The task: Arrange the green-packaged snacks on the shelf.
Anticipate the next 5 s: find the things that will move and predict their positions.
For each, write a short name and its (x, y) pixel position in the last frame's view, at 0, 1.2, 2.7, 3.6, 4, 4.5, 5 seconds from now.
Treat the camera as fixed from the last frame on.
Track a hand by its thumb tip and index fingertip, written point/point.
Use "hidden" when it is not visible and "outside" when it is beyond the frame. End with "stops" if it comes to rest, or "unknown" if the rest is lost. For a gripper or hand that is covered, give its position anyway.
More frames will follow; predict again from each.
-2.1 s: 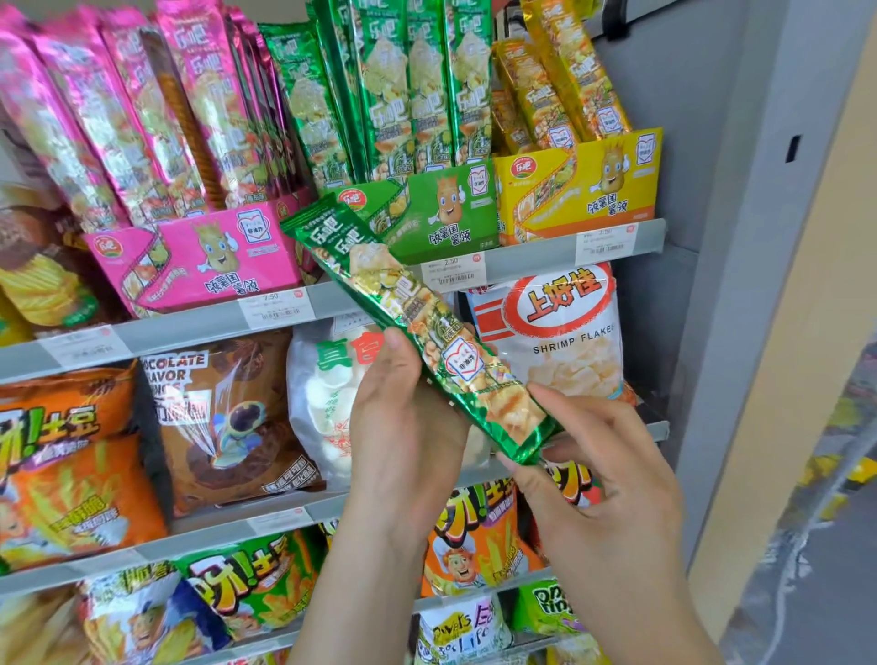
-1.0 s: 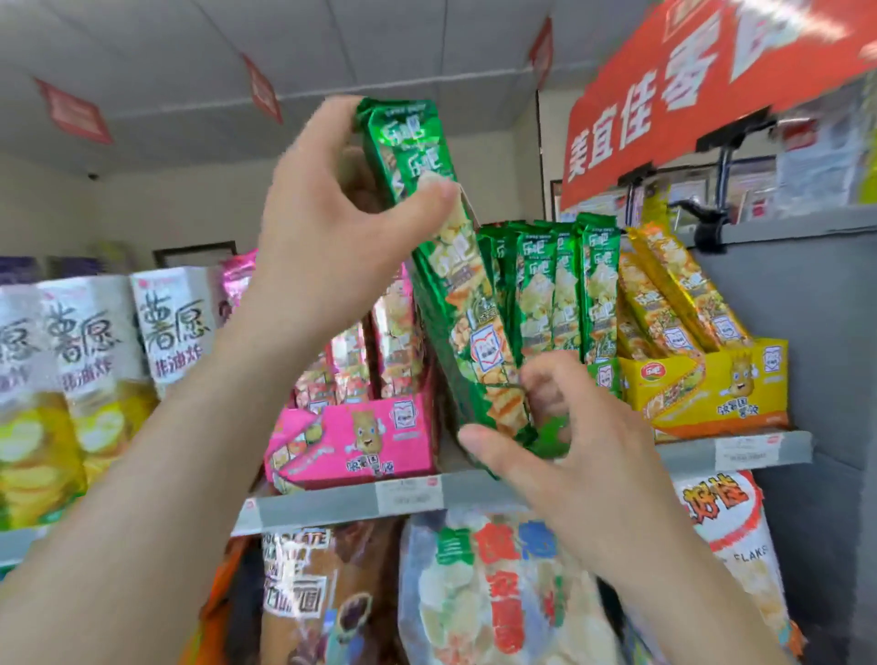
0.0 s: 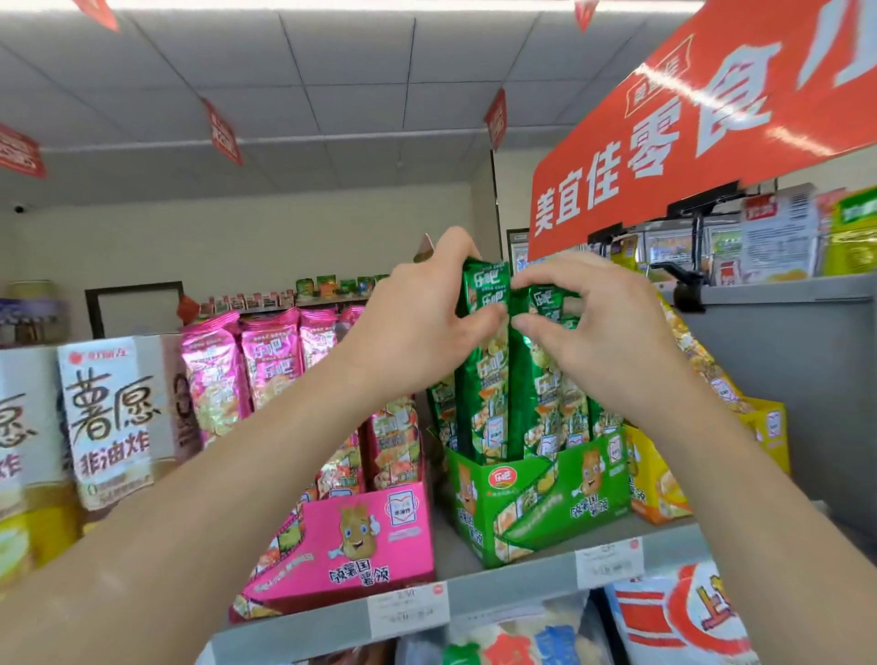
green snack packet: (486, 363) (574, 394) stops
green snack packet: (441, 404) (451, 380) (560, 463) outside outside (655, 608) (703, 529)
left hand: (506, 303)/(477, 271) (444, 257)/(448, 249) (514, 228)/(551, 202) (758, 519)/(604, 438) (831, 632)/(803, 623) (747, 618)/(732, 608) outside
right hand: (513, 315)/(508, 277) (493, 353)/(485, 295) (620, 653)/(602, 477) outside outside outside outside

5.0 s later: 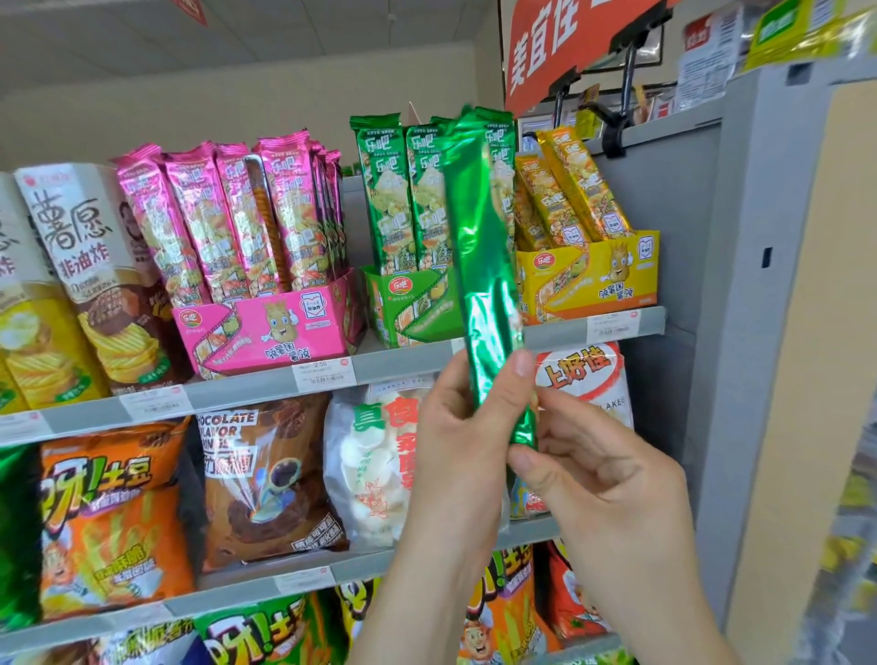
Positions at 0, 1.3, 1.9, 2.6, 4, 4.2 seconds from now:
green snack packet: (486, 281) (623, 316) (595, 317) (562, 299) (318, 171) (252, 94)
left hand: (538, 358)/(533, 360) (559, 431)/(535, 401) (558, 449)/(555, 442) (518, 449)/(529, 449) (325, 70)/(294, 22) outside
right hand: (500, 468)/(522, 391) (591, 359)/(574, 336) (564, 377)/(562, 324) (545, 412)/(561, 333) (382, 365)/(382, 317) (359, 299)/(358, 246)

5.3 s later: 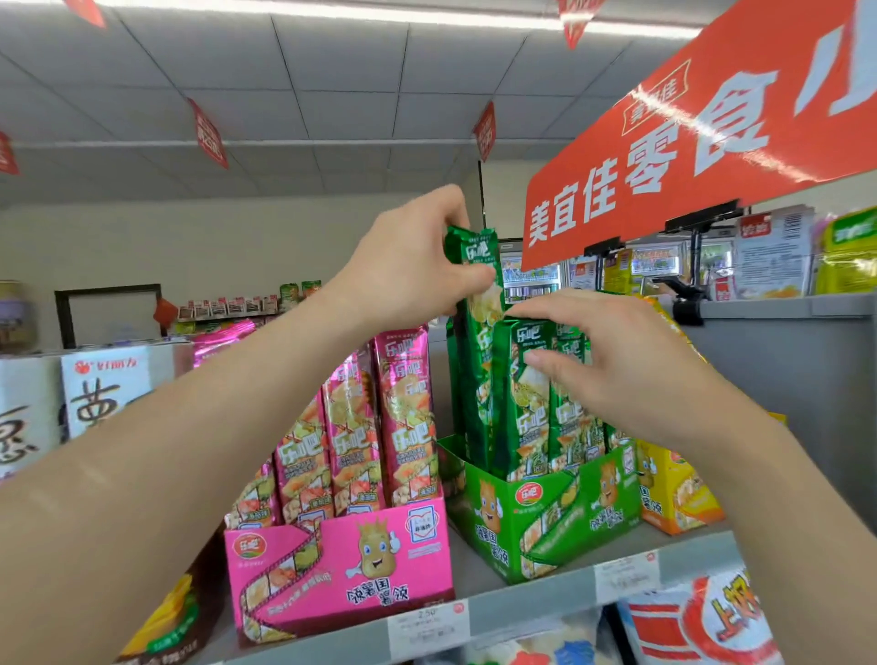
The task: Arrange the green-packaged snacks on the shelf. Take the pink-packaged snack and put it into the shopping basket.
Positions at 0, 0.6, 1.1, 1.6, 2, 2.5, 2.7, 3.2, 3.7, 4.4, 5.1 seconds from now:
green snack packet: (480, 343) (481, 394) (513, 403) (466, 386) stops
green cardboard display box: (551, 510) (551, 510) (551, 515) (549, 513) (583, 511) (577, 506) (574, 512) (571, 529) stops
pink snack packet: (408, 414) (408, 414) (408, 414) (408, 414) (408, 414) (408, 414) (408, 414) (408, 414) (401, 400) (424, 281) (467, 586)
left hand: (490, 269)/(460, 246) (499, 298)/(483, 304) (558, 323)/(485, 319) (568, 336)/(551, 281) (582, 335)/(570, 286) (423, 536)/(412, 510) (401, 534)/(394, 497) (372, 377)/(355, 310) (410, 324)/(392, 306) (404, 209)/(421, 191) (428, 394)/(415, 386)
right hand: (520, 349)/(498, 300) (527, 364)/(531, 311) (564, 487)/(583, 473) (574, 471)/(562, 467) (598, 468)/(583, 448) (606, 498)/(587, 454) (599, 506)/(582, 457) (406, 397)/(423, 308) (401, 414)/(427, 307) (395, 396)/(417, 337) (501, 664)/(474, 572)

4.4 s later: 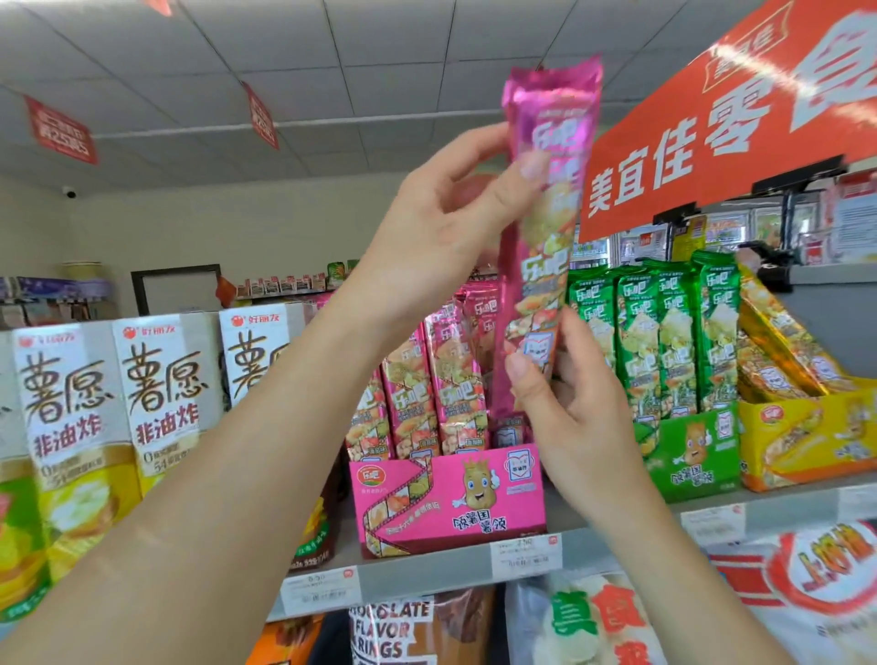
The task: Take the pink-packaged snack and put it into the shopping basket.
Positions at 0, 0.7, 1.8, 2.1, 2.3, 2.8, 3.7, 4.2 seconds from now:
pink snack packet: (541, 240) (596, 494) (554, 514) (571, 514) (556, 554) (558, 550) (693, 567) (726, 518)
left hand: (528, 172)/(536, 156) (559, 337)/(543, 332) (568, 479)/(543, 432) (601, 501)/(586, 475) (577, 510)/(553, 469) (570, 516)/(554, 496) (732, 551)/(706, 493) (657, 417)/(649, 417)
right hand: (506, 347)/(518, 296) (632, 561)/(602, 488) outside/(588, 549) outside/(597, 588) outside/(602, 605) outside/(605, 600) (671, 644)/(684, 530) (771, 562)/(703, 503)

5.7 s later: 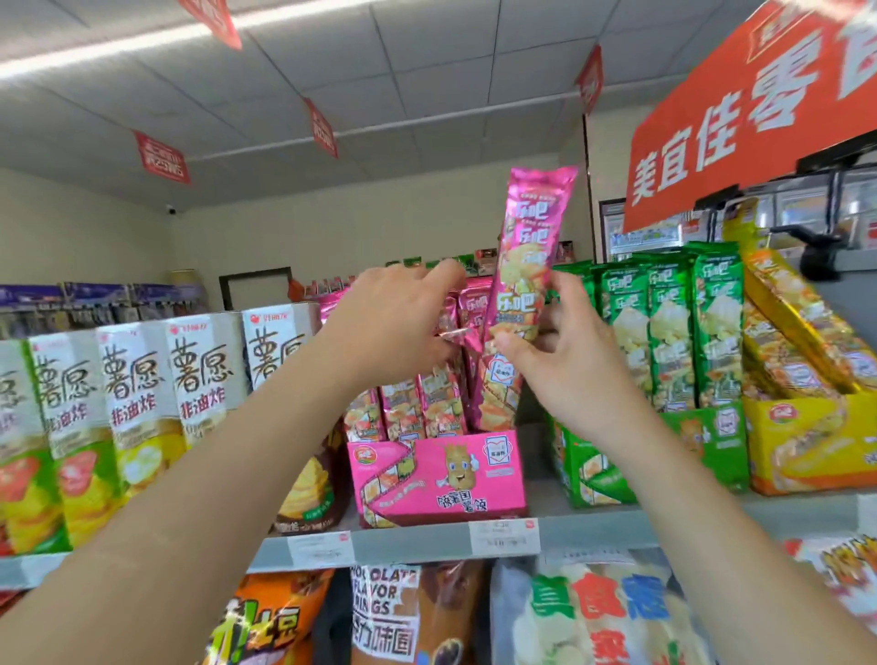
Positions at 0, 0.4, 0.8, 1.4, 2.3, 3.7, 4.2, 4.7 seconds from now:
pink snack packet: (518, 302) (500, 344) (498, 355) (479, 330) (480, 339) stops
torn pink snack packet: (438, 391) (442, 384) (437, 379) (424, 352) (460, 442) outside outside outside
left hand: (451, 336)/(457, 280) (461, 312)/(460, 306) (450, 298)/(449, 293) (434, 256)/(435, 255) (374, 285)/(376, 319) outside outside outside
right hand: (492, 331)/(516, 278) (479, 384)/(501, 355) (485, 409)/(506, 383) (464, 371)/(492, 341) (512, 598)/(485, 468) outside unknown

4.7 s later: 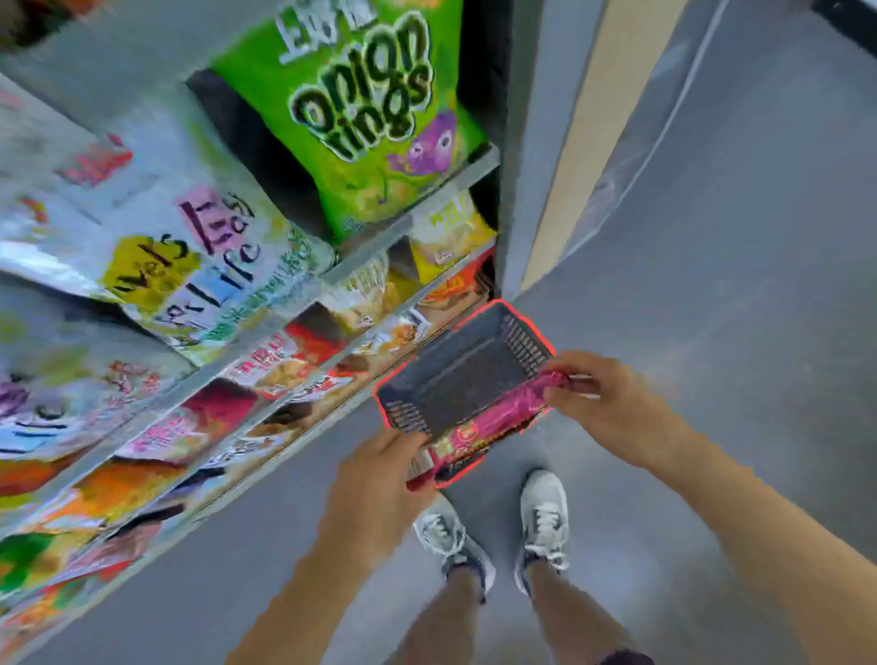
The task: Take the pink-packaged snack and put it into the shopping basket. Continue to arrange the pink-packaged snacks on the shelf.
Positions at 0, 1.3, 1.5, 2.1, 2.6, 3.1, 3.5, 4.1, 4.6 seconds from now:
torn pink snack packet: (486, 429) (463, 383) (463, 383) (463, 383) hidden hidden hidden hidden hidden
left hand: (424, 481)/(430, 452) (436, 409)/(445, 408) (402, 411)/(421, 407) unknown
right hand: (542, 394)/(533, 377) (518, 395)/(504, 388) (502, 379)/(484, 374) unknown

